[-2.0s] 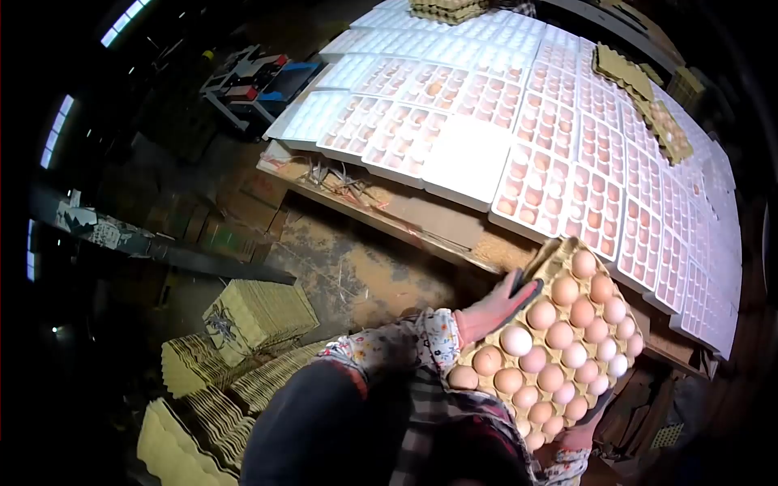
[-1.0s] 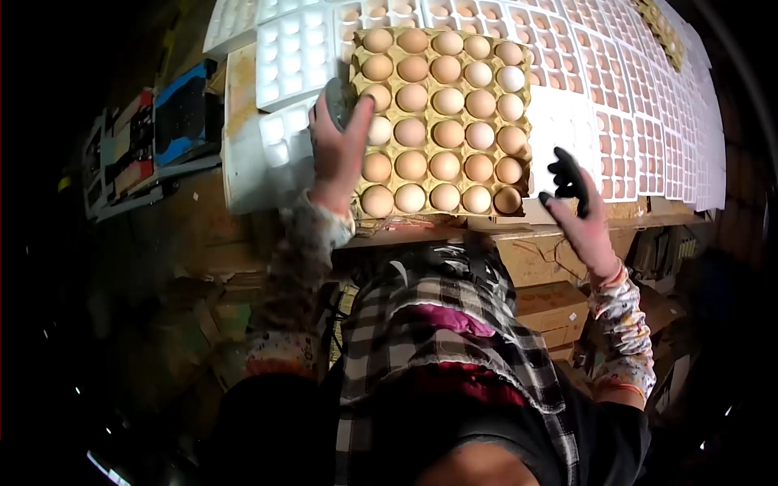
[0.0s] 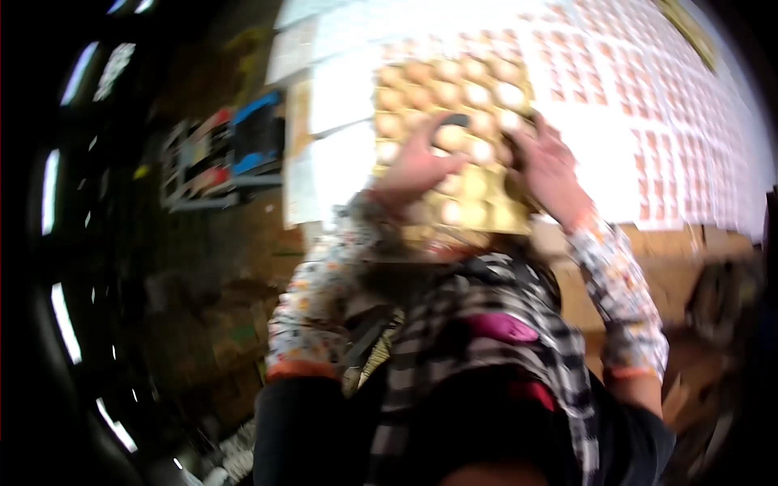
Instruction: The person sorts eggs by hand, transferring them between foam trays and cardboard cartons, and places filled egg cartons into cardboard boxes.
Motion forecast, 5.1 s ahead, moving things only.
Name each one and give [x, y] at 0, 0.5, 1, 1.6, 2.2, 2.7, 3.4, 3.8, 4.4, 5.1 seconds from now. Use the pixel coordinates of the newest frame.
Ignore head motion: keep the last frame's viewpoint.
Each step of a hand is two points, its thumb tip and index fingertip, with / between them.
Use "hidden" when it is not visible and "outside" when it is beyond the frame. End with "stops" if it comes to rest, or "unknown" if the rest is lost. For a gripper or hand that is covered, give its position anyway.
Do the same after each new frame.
left hand: [473, 165]/[466, 123] [580, 212]/[578, 198] [596, 179]/[604, 156] [464, 94]/[455, 82] [467, 79]/[466, 58] [586, 146]/[583, 133] [386, 75]/[376, 64] [380, 107]/[375, 89] [417, 105]/[412, 90] [309, 187]/[298, 173]
right hand: [520, 168]/[512, 133] [612, 214]/[625, 196] [624, 159]/[625, 145] [531, 96]/[529, 81] [510, 80]/[504, 54] [607, 158]/[615, 137] [427, 71]/[416, 51] [429, 76]/[429, 66] [430, 68]/[431, 56] [579, 115]/[576, 103]

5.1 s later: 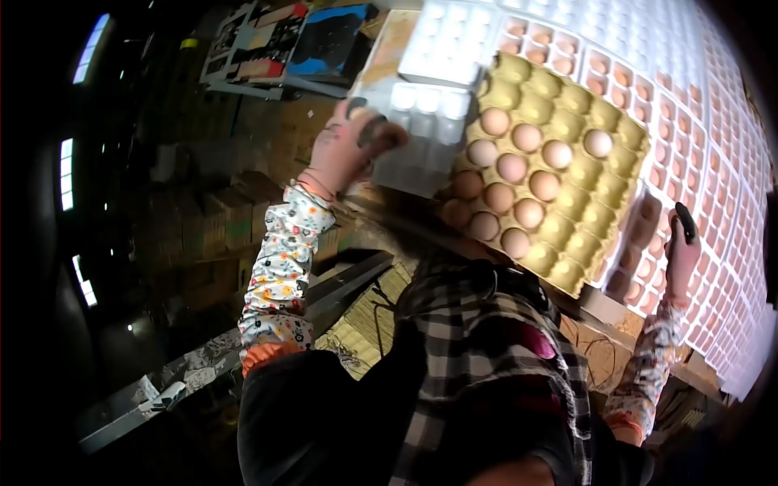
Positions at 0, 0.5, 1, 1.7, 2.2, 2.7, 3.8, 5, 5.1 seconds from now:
left hand: [389, 142]/[382, 119] [402, 138]/[412, 127] [461, 120]/[474, 91] [485, 142]/[505, 118] [368, 160]/[374, 137] [409, 111]/[406, 84] [498, 175]/[509, 176] [434, 56]/[438, 41] [439, 62]/[445, 46]
right hand: [674, 220]/[677, 206] [412, 181]/[425, 174] [501, 145]/[514, 108] [591, 172]/[593, 148] [479, 148]/[496, 129] [446, 107]/[455, 87] [564, 251]/[578, 233] [435, 97]/[457, 80] [433, 72]/[450, 57]

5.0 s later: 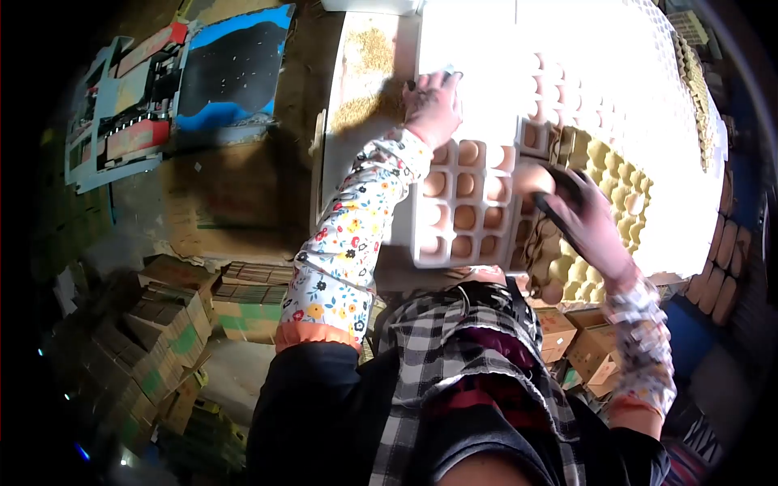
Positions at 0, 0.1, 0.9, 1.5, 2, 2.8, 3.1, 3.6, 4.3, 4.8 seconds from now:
yellow cardboard egg tray: [593, 207] [593, 207] [593, 207] [673, 156] [675, 166] stops
yellow cardboard egg tray: hidden hidden hidden [574, 204] [578, 209] [643, 236] [646, 230] stops
left hand: [458, 100]/[457, 76] [457, 105]/[461, 81] [534, 166]/[516, 122] [578, 198]/[566, 188] [560, 188]/[541, 179] [635, 265]/[632, 239] [628, 283]/[634, 270] [647, 269]/[648, 246] [614, 268]/[606, 228] [474, 81]/[461, 58]
right hand: [542, 201]/[551, 170] [499, 143]/[509, 117] [641, 249]/[650, 237] [674, 204]/[679, 198] [633, 241]/[628, 225] [663, 269]/[667, 255] [630, 289]/[639, 276] [658, 281]/[654, 274] [649, 263]/[657, 240] [561, 101]/[559, 81]

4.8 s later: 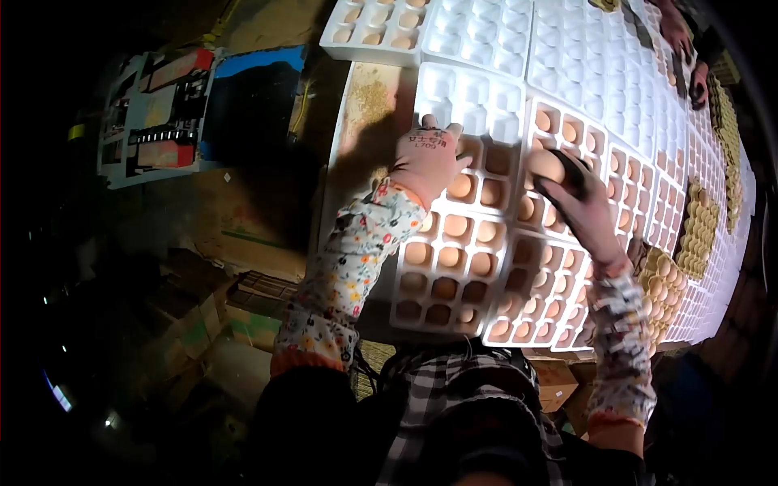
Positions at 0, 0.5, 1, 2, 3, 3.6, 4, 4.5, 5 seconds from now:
left hand: [465, 156]/[455, 128] [456, 111]/[462, 88] [637, 316]/[656, 306] [660, 280]/[665, 250] [440, 49]/[427, 19] [539, 85]/[539, 64] [677, 290]/[686, 278] [696, 278]/[691, 268] [670, 297]/[675, 281]
right hand: [548, 189]/[554, 161] [518, 95]/[516, 81] [651, 321]/[666, 302] [670, 280]/[682, 259] [488, 48]/[483, 27] [581, 283]/[600, 259] [679, 337]/[686, 327] [697, 304]/[693, 295] [681, 313]/[688, 297]

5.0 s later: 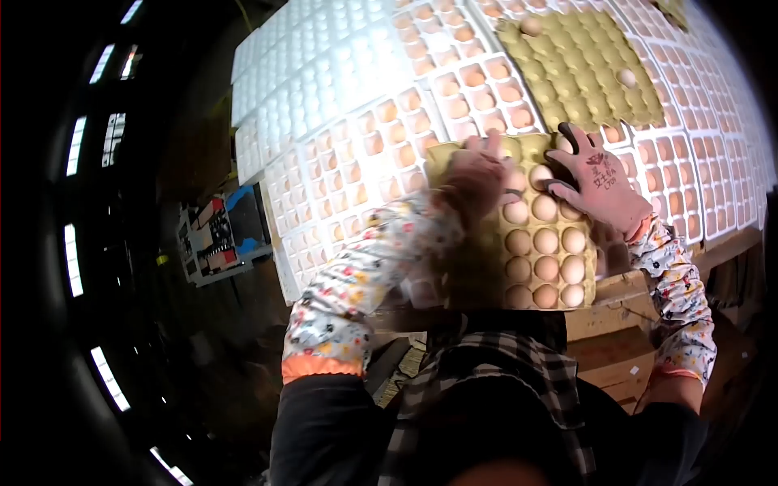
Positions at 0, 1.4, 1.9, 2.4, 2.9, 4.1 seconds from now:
handful of eggs: hidden hidden [492, 208] [498, 223] [465, 197] hidden
handful of eggs: hidden hidden [625, 233] [595, 233] [530, 195] hidden
left hand: [502, 179]/[499, 154] [436, 174]/[438, 153] [498, 187]/[501, 184] [519, 239]/[515, 217] [449, 195]/[453, 184] [329, 69]/[326, 60]
right hand: [558, 185]/[558, 153] [639, 198]/[636, 182] [627, 208]/[615, 202] [590, 245]/[585, 216] [536, 176]/[540, 181] [405, 31]/[405, 27]

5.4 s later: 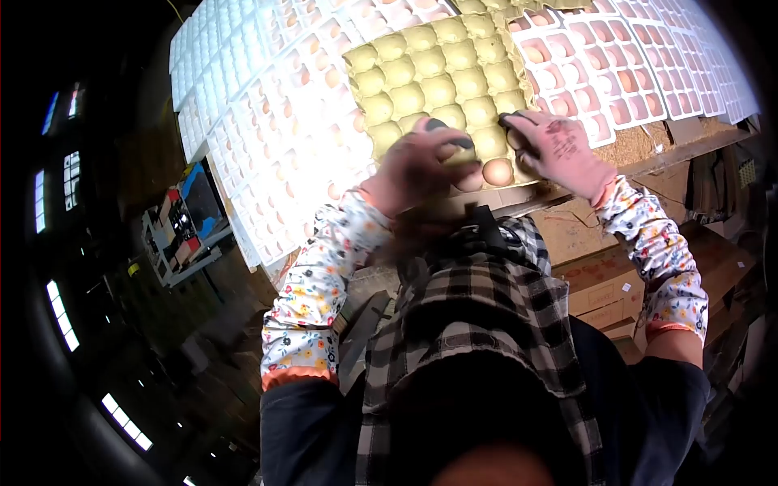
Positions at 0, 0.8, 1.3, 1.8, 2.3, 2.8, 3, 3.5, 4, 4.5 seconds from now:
yellow cardboard egg tray: [444, 107] [444, 107] [444, 107] [498, 112] [301, 173] [292, 173] stops
handful of eggs: hidden hidden hidden hidden hidden [384, 184] [343, 184] [340, 128] [224, 58] hidden
handful of eggs: hidden hidden hidden hidden hidden [409, 174] [417, 162] [399, 127] [292, 51] hidden
left hand: [469, 172]/[466, 145] [219, 120]/[210, 114] [222, 60]/[218, 51] [322, 144]/[306, 117] [251, 202]/[234, 195] [381, 191]/[375, 172] [339, 170]/[349, 156] [350, 141]/[346, 117] [230, 63]/[224, 59] [231, 34]/[226, 27]
right hand: [524, 148]/[516, 114] [268, 112]/[291, 94] [231, 51]/[237, 46] [534, 86]/[562, 80] [340, 198]/[342, 161] [418, 185]/[402, 162] [404, 153]/[403, 149] [398, 137]/[396, 114] [289, 57]/[297, 46] [248, 18]/[250, 12]

